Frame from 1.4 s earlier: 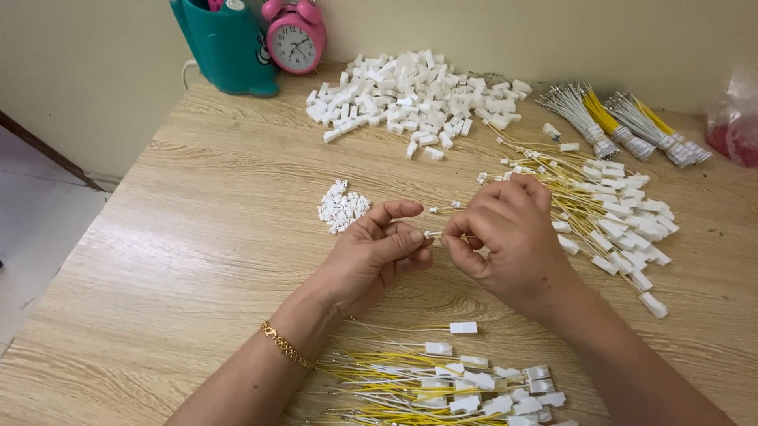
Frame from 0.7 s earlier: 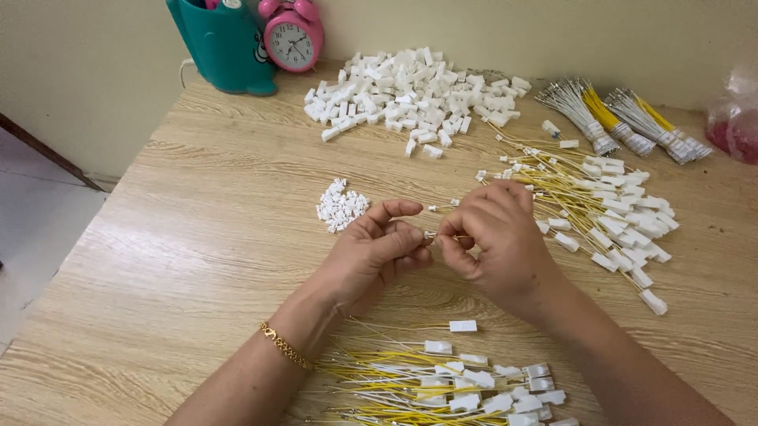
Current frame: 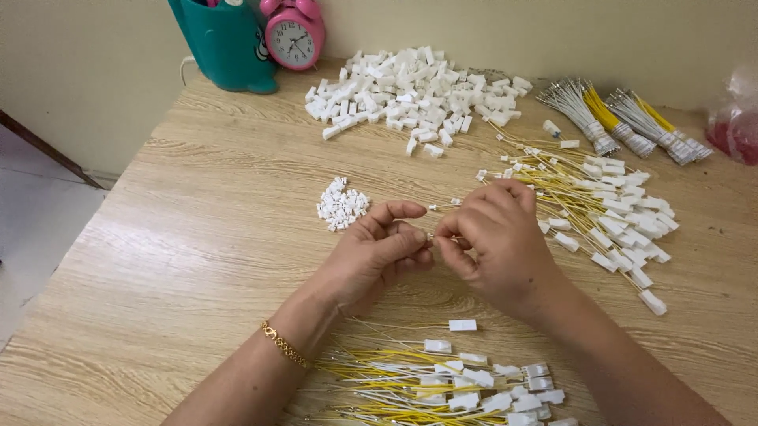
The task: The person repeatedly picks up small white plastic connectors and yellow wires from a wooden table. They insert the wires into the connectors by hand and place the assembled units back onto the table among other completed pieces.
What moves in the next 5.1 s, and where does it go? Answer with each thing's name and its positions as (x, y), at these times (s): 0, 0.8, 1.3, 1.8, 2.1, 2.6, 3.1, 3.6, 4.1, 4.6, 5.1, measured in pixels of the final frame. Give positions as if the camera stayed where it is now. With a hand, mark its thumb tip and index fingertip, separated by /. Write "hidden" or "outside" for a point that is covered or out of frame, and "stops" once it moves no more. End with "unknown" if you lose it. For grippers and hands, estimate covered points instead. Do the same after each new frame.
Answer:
yellow and white wire pair with white plug: (452, 238) (505, 250) (486, 265) (486, 190) stops
yellow and white wire pair with white plug: (416, 327) (438, 323) (421, 249) (421, 244) (424, 244) (455, 231) (433, 243) (444, 235) (450, 229) (456, 232) (458, 240)
small white connector: (428, 235) (479, 273) (457, 278) (447, 159) stops
left hand: (424, 238)/(421, 212) (460, 319)/(468, 280) (439, 249)/(439, 251) (430, 247)/(431, 212) (422, 227)/(439, 225) (420, 240)/(420, 247) (422, 254)/(424, 246) (355, 187)/(358, 173) (371, 203)/(367, 191) (371, 214)/(374, 206) (403, 211)/(414, 213)
right hand: (437, 234)/(444, 238) (488, 210)/(488, 205) (488, 278)/(488, 284) (455, 252)/(433, 212) (458, 242)/(442, 224) (505, 224)/(489, 215) (433, 239)/(419, 239) (440, 239)/(434, 242) (442, 238)/(438, 242) stops

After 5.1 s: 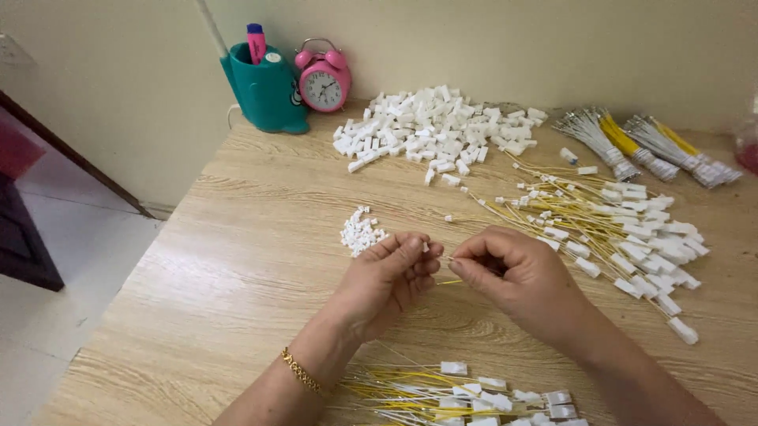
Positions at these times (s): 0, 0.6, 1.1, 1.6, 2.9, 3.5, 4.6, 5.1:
yellow and white wire pair with white plug: (469, 266) (463, 268) (470, 268) (470, 270) (460, 267) (457, 266) (461, 265) (453, 264)
small white connector: (425, 247) (429, 253) (429, 254) (431, 257) (437, 261) (435, 262) (437, 262) (424, 254)
left hand: (418, 239)/(430, 240) (419, 250)/(427, 246) (418, 250)/(426, 246) (419, 249)/(429, 249) (433, 258)/(435, 256) (427, 260)/(431, 254) (431, 263)/(430, 244) (417, 254)/(414, 237)
right hand: (456, 265)/(452, 264) (447, 263)/(439, 263) (455, 267)/(448, 264) (456, 267)/(452, 269) (471, 265)/(476, 280) (451, 265)/(452, 263) (450, 271)/(446, 264) (447, 283)/(438, 272)

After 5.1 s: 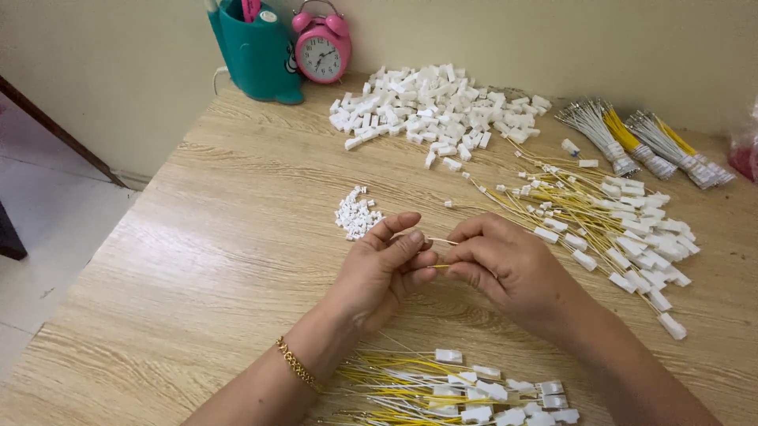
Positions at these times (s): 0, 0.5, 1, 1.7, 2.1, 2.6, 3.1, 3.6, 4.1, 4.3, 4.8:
yellow and white wire pair with white plug: (456, 250) (461, 243) (460, 243) (462, 244) (462, 244) (465, 245) (465, 242) (502, 236) stops
yellow and white wire pair with white plug: (404, 353) (404, 353) (404, 353) (404, 353) (404, 353) (404, 353) (404, 353) (404, 353) (414, 325) (428, 297) (473, 250)
yellow and white wire pair with white plug: (449, 367) (449, 367) (449, 367) (449, 367) (449, 367) (449, 367) (449, 367) (449, 367) (449, 367) (449, 367) (441, 334)
small white connector: (424, 239) (426, 240) (429, 242) (433, 245) (433, 246) (434, 249) (434, 249) (450, 220) stops
left hand: (418, 239)/(415, 221) (419, 240)/(415, 224) (422, 242)/(417, 224) (427, 247)/(423, 226) (426, 246)/(423, 227) (428, 247)/(423, 227) (428, 247)/(423, 229) (416, 235)/(414, 217) (431, 247)/(437, 236) (450, 271)/(456, 291) (435, 262)/(431, 278)
right hand: (451, 269)/(442, 258) (456, 258)/(456, 250) (456, 258)/(460, 253) (461, 246)/(462, 254) (465, 240)/(463, 256) (455, 245)/(460, 256) (451, 246)/(451, 254) (476, 269)/(481, 253) (457, 331)/(466, 318) (470, 294)/(467, 288) (553, 242)/(547, 247)

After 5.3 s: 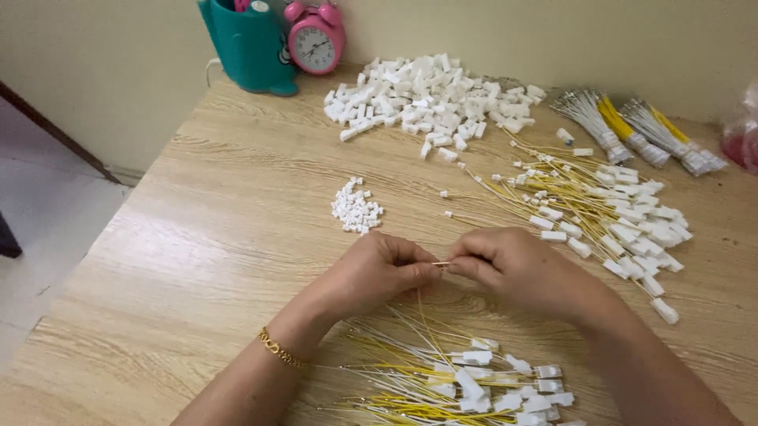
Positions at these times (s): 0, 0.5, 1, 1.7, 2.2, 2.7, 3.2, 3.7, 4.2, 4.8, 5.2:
yellow and white wire pair with white plug: (452, 263) (480, 234) (488, 230) (486, 225) (490, 235) (488, 227) (482, 237) (489, 241) stops
yellow and white wire pair with white plug: (434, 340) (430, 307) (443, 312) stops
small white connector: hidden hidden hidden (441, 230) (443, 229) (440, 231) (428, 223) (435, 231) (439, 234) (443, 240) (446, 243)
left hand: (437, 275)/(439, 274) (390, 269)/(391, 274) (386, 212)/(379, 209) (440, 234)/(442, 229) (443, 230)/(443, 232) (437, 232)/(444, 226) (428, 229)/(433, 216) (436, 235)/(439, 219) (437, 239)/(440, 227) (441, 244)/(442, 235) (446, 244)/(448, 236)
right hand: (452, 266)/(454, 276) (468, 236)/(477, 257) (478, 235)/(471, 248) (474, 223)/(465, 234) (472, 235)/(462, 241) (472, 230)/(465, 232) (470, 243)/(464, 243) (471, 244)/(467, 248) (476, 242)/(469, 247) (476, 241)/(469, 246) (468, 245)/(460, 248)

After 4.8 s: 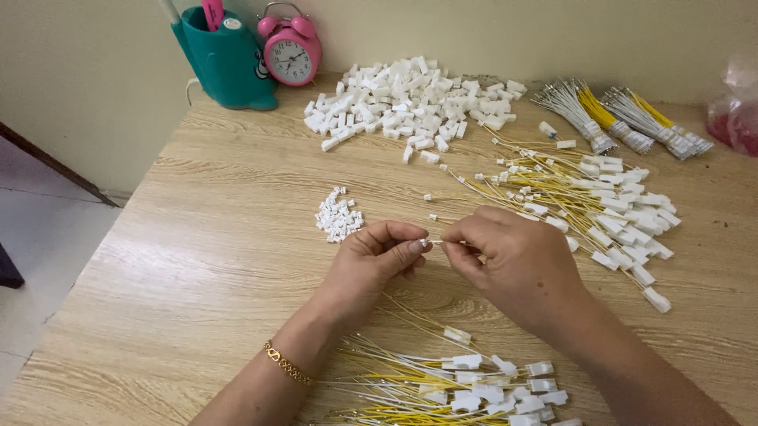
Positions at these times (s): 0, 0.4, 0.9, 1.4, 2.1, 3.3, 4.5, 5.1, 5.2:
yellow and white wire pair with white plug: (459, 245) (456, 248) (443, 241) (446, 236) (448, 239) (446, 240) (481, 227) stops
yellow and white wire pair with white plug: (420, 317) (420, 317) (420, 317) (420, 317) (420, 317) (420, 317) (419, 318) (421, 288) (422, 290)
small white connector: (423, 243) (425, 245) (417, 234) (417, 233) (421, 237) (420, 240) (432, 182) stops
left hand: (421, 247)/(422, 237) (425, 247)/(427, 238) (412, 237)/(416, 230) (413, 242)/(414, 230) (419, 246)/(417, 234) (416, 247)/(418, 235) (458, 318)/(462, 301) (441, 306)/(439, 290) (435, 305)/(438, 287)
right hand: (452, 242)/(445, 248) (444, 247)/(436, 250) (437, 255)/(432, 248) (437, 242)/(439, 241) (442, 233)/(446, 241) (440, 233)/(443, 246) (477, 235)/(471, 208) (448, 301)/(451, 299) (450, 296)/(446, 294)

